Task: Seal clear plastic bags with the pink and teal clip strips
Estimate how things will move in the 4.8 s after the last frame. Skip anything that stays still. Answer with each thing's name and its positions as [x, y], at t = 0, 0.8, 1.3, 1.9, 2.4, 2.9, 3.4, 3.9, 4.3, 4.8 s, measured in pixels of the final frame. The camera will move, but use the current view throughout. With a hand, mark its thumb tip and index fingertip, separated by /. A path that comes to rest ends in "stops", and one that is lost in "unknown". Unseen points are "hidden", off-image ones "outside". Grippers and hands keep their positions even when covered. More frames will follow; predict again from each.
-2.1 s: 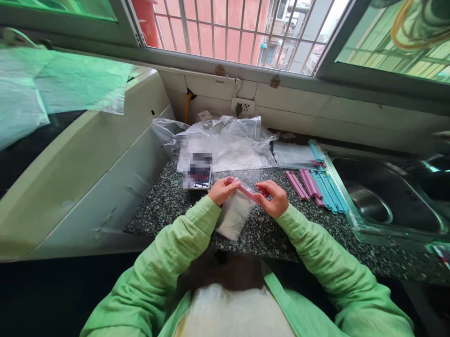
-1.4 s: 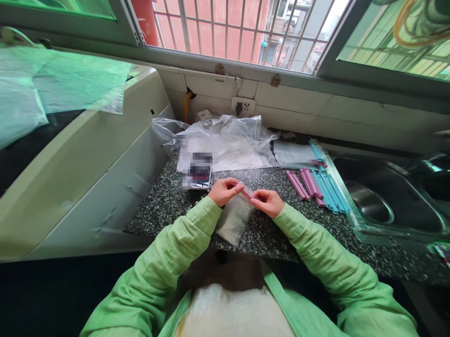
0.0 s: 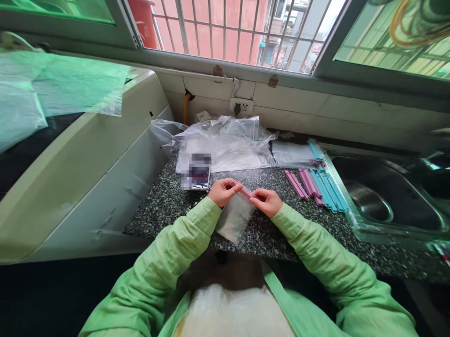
clear plastic bag: [235, 217] [244, 203] [244, 203] [250, 195] [250, 194] [256, 190] [255, 191] [251, 197] [248, 204] [244, 211]
pink clip strip: [246, 193] [252, 181] [253, 181] [260, 175] [260, 174] [267, 169] [266, 171] [260, 176] [257, 180] [250, 187]
left hand: [245, 186]/[239, 191] [247, 191]/[242, 197] [247, 192]/[241, 198] [246, 189]/[242, 199] [247, 190]/[241, 200] [249, 189]/[240, 199] [248, 193]/[239, 201] [248, 194]/[241, 201] [249, 194]/[241, 201] [249, 192]/[242, 197]
right hand: [249, 199]/[249, 201] [260, 189]/[258, 189] [260, 188]/[259, 189] [266, 183]/[265, 183] [267, 182]/[265, 182] [272, 178]/[270, 177] [271, 179]/[269, 178] [267, 183]/[266, 182] [264, 186]/[262, 186] [258, 191]/[256, 192]

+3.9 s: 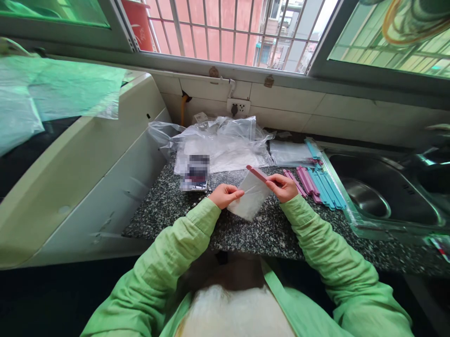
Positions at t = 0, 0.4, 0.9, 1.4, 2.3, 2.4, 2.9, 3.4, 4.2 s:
clear plastic bag: [250, 197] [247, 203] [243, 210] [244, 217] [244, 203] [244, 202] [242, 196] [239, 191] [244, 200]
pink clip strip: [258, 175] [255, 180] [248, 187] [246, 191] [244, 180] [244, 180] [239, 175] [236, 171] [243, 181]
left hand: [246, 194]/[239, 201] [247, 193]/[239, 200] [247, 192]/[241, 197] [246, 190]/[239, 195] [237, 180]/[231, 186] [237, 179]/[231, 185] [231, 175]/[227, 181] [228, 172]/[224, 179] [237, 181]/[233, 185]
right hand: [265, 182]/[264, 182] [262, 186]/[260, 186] [256, 191]/[255, 192] [252, 194]/[252, 195] [251, 192]/[255, 196] [251, 194]/[254, 196] [250, 196]/[254, 199] [251, 199]/[254, 200] [260, 186]/[260, 177]

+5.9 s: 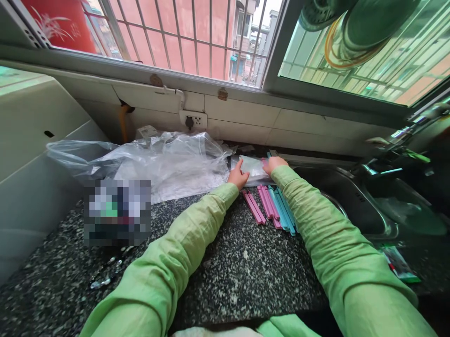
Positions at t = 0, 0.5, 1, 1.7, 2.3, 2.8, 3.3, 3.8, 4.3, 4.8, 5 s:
small clear plastic bag: hidden [248, 149] [249, 146] [211, 200] [195, 210] [193, 210] [194, 210] stops
left hand: [248, 173]/[242, 159] [246, 178]/[246, 175] [247, 177]/[247, 177] [206, 213]/[205, 214] [187, 220]/[190, 222] [187, 218]/[186, 221] stops
right hand: [263, 167]/[267, 164] [250, 147]/[252, 152] [251, 141]/[253, 145] [221, 200]/[224, 204] [203, 218]/[206, 220] [203, 220]/[206, 222] [204, 219]/[207, 223] [206, 219]/[209, 222] stops

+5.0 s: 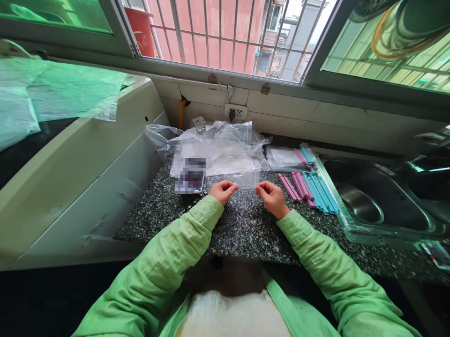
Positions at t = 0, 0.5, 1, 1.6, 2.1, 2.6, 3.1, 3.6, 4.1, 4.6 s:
small clear plastic bag: [246, 181] [246, 183] [248, 207] [241, 210] [240, 209] [245, 206] [246, 205] [242, 198] stops
left hand: [238, 186]/[236, 189] [237, 186]/[235, 189] [238, 198]/[237, 201] [238, 198]/[235, 201] [237, 197]/[234, 200] [236, 196]/[235, 199] [238, 196]/[236, 199] [233, 189]/[231, 193] [233, 188]/[231, 192] [237, 189]/[234, 197]
right hand: [256, 188]/[256, 191] [255, 188]/[256, 190] [253, 190]/[253, 191] [247, 197]/[248, 199] [247, 195]/[248, 198] [251, 190]/[252, 193] [252, 189]/[253, 192] [250, 190]/[251, 191] [251, 191]/[253, 194] [253, 194]/[256, 197]

